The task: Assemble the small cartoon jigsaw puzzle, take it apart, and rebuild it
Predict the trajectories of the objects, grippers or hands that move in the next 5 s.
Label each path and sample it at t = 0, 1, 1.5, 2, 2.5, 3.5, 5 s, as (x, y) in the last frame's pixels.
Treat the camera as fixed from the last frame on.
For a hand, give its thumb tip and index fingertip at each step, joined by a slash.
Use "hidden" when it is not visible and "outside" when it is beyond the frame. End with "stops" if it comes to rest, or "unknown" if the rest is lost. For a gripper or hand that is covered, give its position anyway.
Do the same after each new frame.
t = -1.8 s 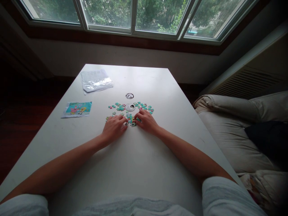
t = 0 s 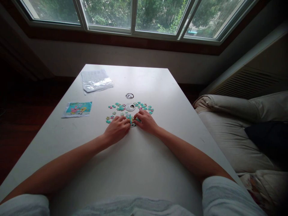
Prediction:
partly assembled cartoon puzzle: (132, 121) (135, 126) stops
left hand: (128, 128)/(130, 128) (133, 132)/(134, 119) (135, 138)/(136, 121) (127, 123)/(125, 110) (123, 115)/(119, 102) (122, 114)/(124, 111) (118, 115)/(119, 115)
right hand: (135, 121)/(135, 120) (145, 110)/(144, 109) (145, 109)/(144, 104) (143, 109)/(143, 101) (137, 115)/(136, 104) (137, 114)/(133, 105) (140, 115)/(136, 108)

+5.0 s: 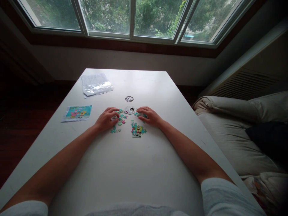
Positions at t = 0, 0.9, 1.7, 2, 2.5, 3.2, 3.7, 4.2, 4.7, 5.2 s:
pink jigsaw piece: hidden hidden hidden hidden hidden (125, 111) (125, 113) (127, 115) (128, 119) (128, 125)
left hand: (118, 119)/(119, 119) (120, 120)/(120, 119) (122, 121)/(124, 120) (122, 121)/(124, 121) (114, 114)/(117, 113) (116, 115)/(118, 113) (117, 116)/(119, 114) (121, 114)/(123, 113) (126, 119)/(128, 117) (127, 124)/(130, 122)
right hand: (139, 118)/(136, 112) (139, 118)/(136, 111) (140, 117)/(136, 111) (140, 118)/(136, 111) (140, 116)/(137, 111) (129, 115)/(127, 113) (126, 113)/(125, 112) (128, 115)/(128, 111) (131, 118)/(131, 115) (136, 124)/(136, 125)

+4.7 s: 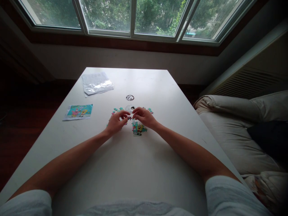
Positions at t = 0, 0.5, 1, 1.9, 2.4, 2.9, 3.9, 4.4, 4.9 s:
pink jigsaw piece: (130, 118) (130, 124) (131, 125) (133, 126) stops
left hand: (128, 118)/(130, 116) (128, 123)/(132, 121) (129, 124)/(133, 122) (131, 125)/(134, 124) (131, 125)/(132, 126) (132, 129)/(133, 128) (131, 130)/(131, 127) (130, 128)/(130, 128) (129, 128)/(129, 127)
right hand: (133, 116)/(133, 114) (138, 123)/(138, 123) (138, 123)/(137, 124) (138, 123)/(137, 124) (138, 123)/(137, 125) (139, 124)/(137, 125) (138, 124)/(137, 125) (137, 133)/(135, 123) (134, 132)/(136, 121)

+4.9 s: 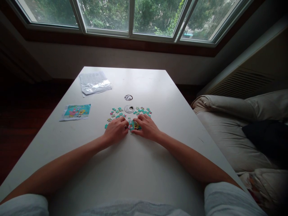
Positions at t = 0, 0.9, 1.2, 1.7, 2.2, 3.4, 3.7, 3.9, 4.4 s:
right hand: (132, 131)/(133, 121) (131, 130)/(133, 121) (132, 129)/(134, 121) (132, 128)/(134, 120) (138, 121)/(137, 118) (142, 117)/(142, 117) (141, 118)/(140, 117) (141, 118)/(140, 118) (139, 118)/(139, 116)

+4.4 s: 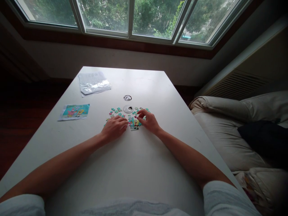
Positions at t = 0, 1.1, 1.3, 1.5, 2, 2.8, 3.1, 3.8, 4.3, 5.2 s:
partly assembled cartoon puzzle: (134, 124) (132, 127) (132, 127) (132, 127) (132, 127) (128, 124) (128, 123) (129, 123) (129, 121) (132, 123)
pink and teal jigsaw piece: (136, 116) (128, 121) (128, 122) (129, 123) (130, 122) (125, 122) (125, 123) (126, 122) (127, 123) hidden
right hand: (138, 118)/(138, 115) (132, 126)/(128, 126) (132, 127)/(127, 127) (132, 127)/(128, 126) (133, 123)/(132, 124) (130, 125)/(130, 126) (129, 126)/(129, 127) (130, 125)/(128, 126) (128, 126)/(127, 126) (144, 112)/(142, 114)

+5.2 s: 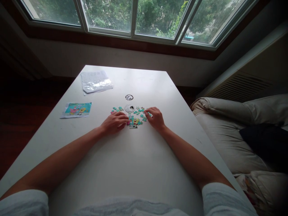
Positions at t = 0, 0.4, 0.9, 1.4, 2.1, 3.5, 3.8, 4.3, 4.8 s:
teal jigsaw piece with pink tip: (151, 112) (151, 112) (151, 112) (150, 112) (149, 109) (129, 117) (129, 117) (129, 118) (130, 119)
left hand: (126, 124)/(130, 123) (126, 124)/(130, 125) (126, 125)/(130, 125) (125, 120)/(128, 121) (133, 137)/(137, 130) stops
right hand: (146, 112)/(144, 114) (154, 110)/(152, 111) (152, 112)/(150, 112) (151, 112)/(150, 112) (150, 111)/(148, 109) (130, 117)/(129, 116) stops

